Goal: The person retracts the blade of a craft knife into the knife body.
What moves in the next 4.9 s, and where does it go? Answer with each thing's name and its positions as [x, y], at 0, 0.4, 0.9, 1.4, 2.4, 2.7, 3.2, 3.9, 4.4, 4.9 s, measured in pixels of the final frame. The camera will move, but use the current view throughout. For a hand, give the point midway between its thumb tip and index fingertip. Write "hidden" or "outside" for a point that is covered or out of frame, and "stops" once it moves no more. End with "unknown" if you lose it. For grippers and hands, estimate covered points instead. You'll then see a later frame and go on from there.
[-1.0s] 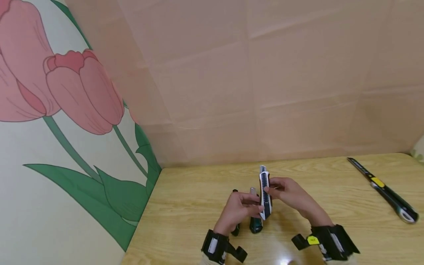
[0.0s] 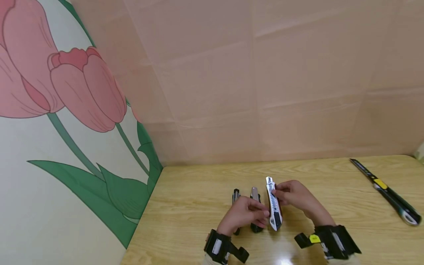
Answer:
left hand: [280, 213] [277, 209] [276, 207] [277, 208] [276, 207] [275, 206] [274, 206] [274, 206] [266, 199] unknown
right hand: [283, 192] [284, 195] [282, 199] [283, 198] [284, 199] [294, 191] [314, 185] [363, 181] [390, 185] unknown

